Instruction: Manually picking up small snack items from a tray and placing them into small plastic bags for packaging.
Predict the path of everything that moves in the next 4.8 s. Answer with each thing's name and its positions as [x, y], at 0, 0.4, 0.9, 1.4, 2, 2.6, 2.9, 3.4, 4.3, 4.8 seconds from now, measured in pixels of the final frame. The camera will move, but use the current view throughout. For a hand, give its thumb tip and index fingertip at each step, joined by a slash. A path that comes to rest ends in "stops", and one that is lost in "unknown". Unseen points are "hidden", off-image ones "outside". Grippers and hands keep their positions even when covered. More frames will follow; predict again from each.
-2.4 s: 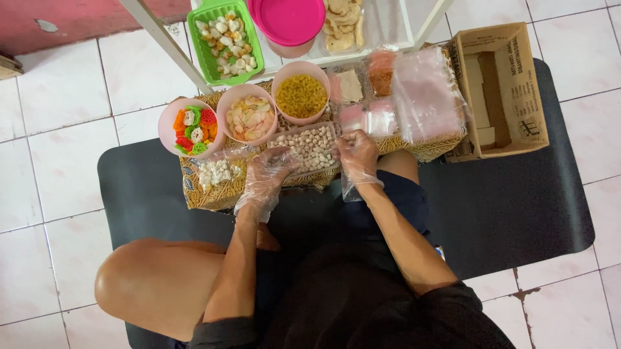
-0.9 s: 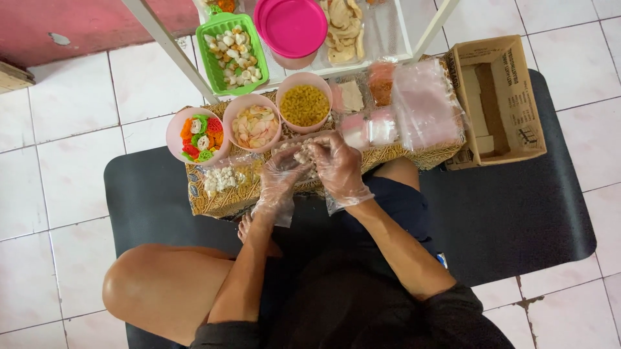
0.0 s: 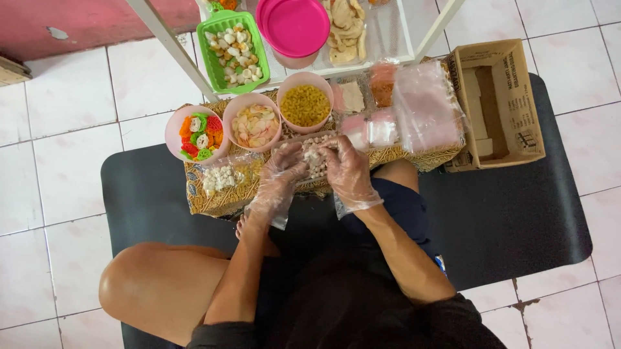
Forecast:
small clear plastic bag: [309, 159] [309, 161] [309, 165] [309, 167] [306, 166] [296, 156] [290, 161] stops
small clear plastic spoon: hidden [322, 148] [322, 152] [318, 156] [322, 154] [335, 156] [339, 157] [331, 159] [336, 159] [338, 153]
right hand: [321, 146]/[324, 146] [324, 149]/[323, 148] [331, 150]/[328, 149] [323, 156]/[322, 153] [327, 156]/[327, 154] [342, 149]/[347, 150] [343, 153]/[350, 151] [334, 159]/[339, 156] [342, 152]/[347, 149] [343, 145]/[351, 144]

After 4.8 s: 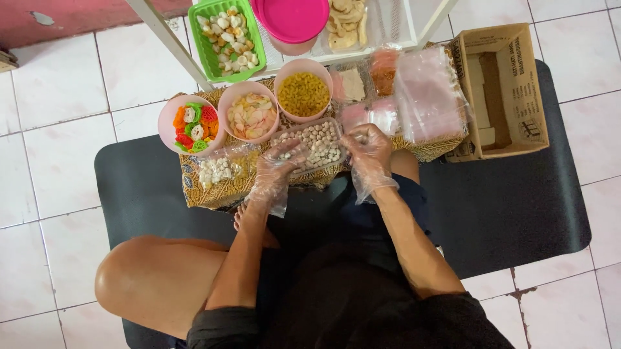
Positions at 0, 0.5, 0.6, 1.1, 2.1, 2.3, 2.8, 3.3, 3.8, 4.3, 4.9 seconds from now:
small clear plastic bag: [290, 153] [304, 157] [307, 155] [298, 153] [292, 153] [293, 153] [298, 156] [299, 155] [304, 156] [302, 152] [310, 155]
small clear plastic spoon: [338, 144] [320, 148] [324, 147] [336, 142] [334, 152] [338, 148] [332, 147] [336, 145] [323, 147] hidden hidden
right hand: [343, 136]/[350, 134] [322, 144]/[328, 142] [321, 146]/[326, 143] [344, 131]/[349, 127] [342, 145]/[347, 143] [347, 140]/[354, 136] [336, 138]/[343, 135] [343, 135]/[351, 131] [327, 143]/[332, 141] [341, 144]/[344, 142] [321, 158]/[323, 152]

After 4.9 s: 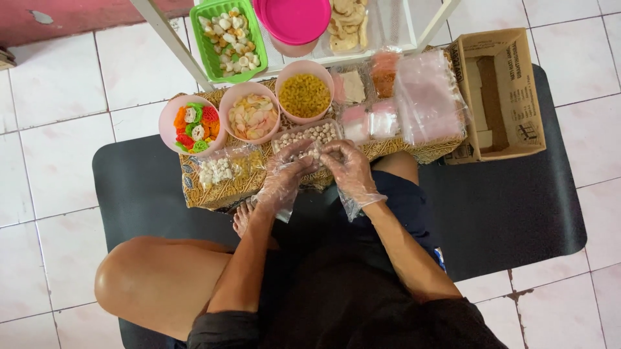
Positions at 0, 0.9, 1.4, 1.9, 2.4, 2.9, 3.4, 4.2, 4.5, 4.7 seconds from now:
small clear plastic bag: [310, 155] [315, 156] [318, 155] [322, 153] [329, 148] [330, 156] [332, 153] [337, 158] [341, 158] [344, 157]
left hand: [314, 159]/[308, 140] [305, 147]/[309, 137] [318, 158]/[310, 153] [313, 149]/[312, 144] [321, 152]/[319, 134] [320, 161]/[326, 148] [326, 160]/[326, 142] [332, 163]/[326, 146] [338, 160]/[332, 145] [341, 161]/[335, 144]
right hand: [321, 158]/[323, 152] [341, 143]/[342, 147] [327, 156]/[332, 151] [323, 155]/[327, 149] [338, 150]/[337, 148] [340, 151]/[336, 155] [338, 149]/[337, 148] [344, 156]/[347, 157] [348, 155]/[349, 154] [349, 154]/[351, 154]

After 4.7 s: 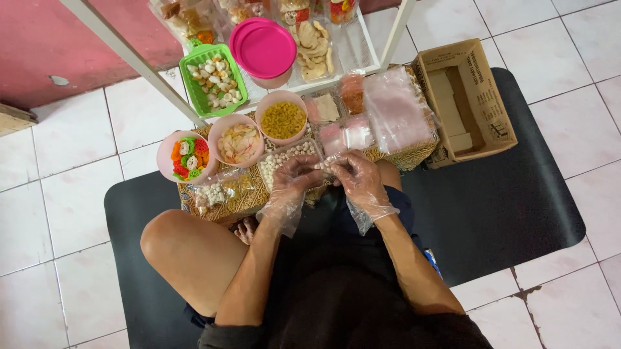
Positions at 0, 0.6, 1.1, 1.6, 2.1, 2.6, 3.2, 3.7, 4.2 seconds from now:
small clear plastic bag: [326, 170] [324, 171] [320, 176] [319, 176] [320, 171] [315, 171] stops
left hand: [324, 173]/[318, 159] [323, 175]/[323, 169] [314, 180]/[315, 175] [311, 177]/[312, 168] [324, 175]/[317, 162] [319, 175]/[313, 161] [311, 172]/[304, 157] stops
right hand: [330, 166]/[332, 166] [327, 171]/[327, 168] [328, 171]/[326, 170] [318, 173]/[319, 169] [319, 170]/[321, 168] [323, 172]/[319, 169] stops

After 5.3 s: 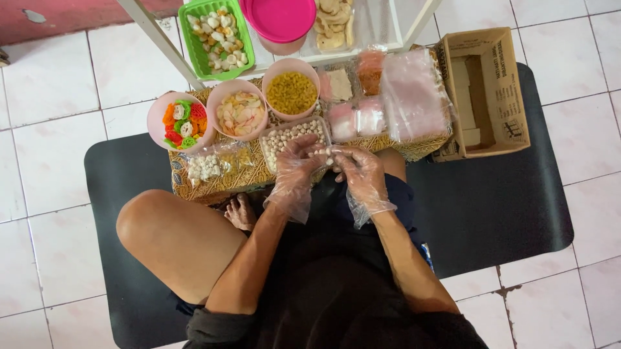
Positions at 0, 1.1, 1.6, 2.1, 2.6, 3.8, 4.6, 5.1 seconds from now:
small clear plastic bag: [325, 157] [323, 158] [323, 158] [319, 160] [308, 164] [301, 161] [276, 156] [278, 156]
left hand: [328, 155]/[314, 136] [326, 154]/[313, 135] [327, 155]/[316, 138] [316, 147]/[314, 139] [311, 154]/[307, 147] [299, 150]/[297, 144] [270, 141]/[268, 137] [271, 141]/[269, 137]
right hand: [336, 156]/[333, 149] [332, 168]/[331, 158] [335, 166]/[330, 156] [330, 165]/[323, 153] [322, 168]/[314, 158] [317, 157]/[315, 149] [325, 149]/[327, 142] [330, 148]/[331, 145]

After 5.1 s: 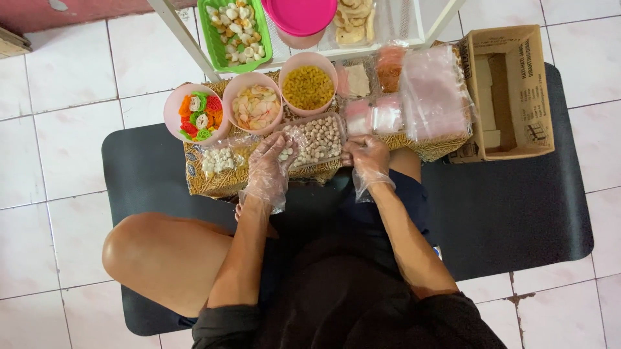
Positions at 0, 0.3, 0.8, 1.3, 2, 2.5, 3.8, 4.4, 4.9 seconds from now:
small clear plastic bag: [288, 152] [290, 152] [300, 153] [300, 154] [306, 156] stops
left hand: [282, 137]/[280, 133] [286, 137]/[284, 134] [295, 142]/[294, 139] [295, 143]/[297, 139] [307, 153]/[305, 140] stops
right hand: [342, 145]/[343, 142] [355, 137]/[358, 134] [353, 131]/[354, 129] [354, 133]/[357, 130] [346, 139]/[346, 134] [342, 135]/[343, 136] [350, 138]/[352, 138] [352, 138]/[353, 135] [347, 138]/[347, 135]

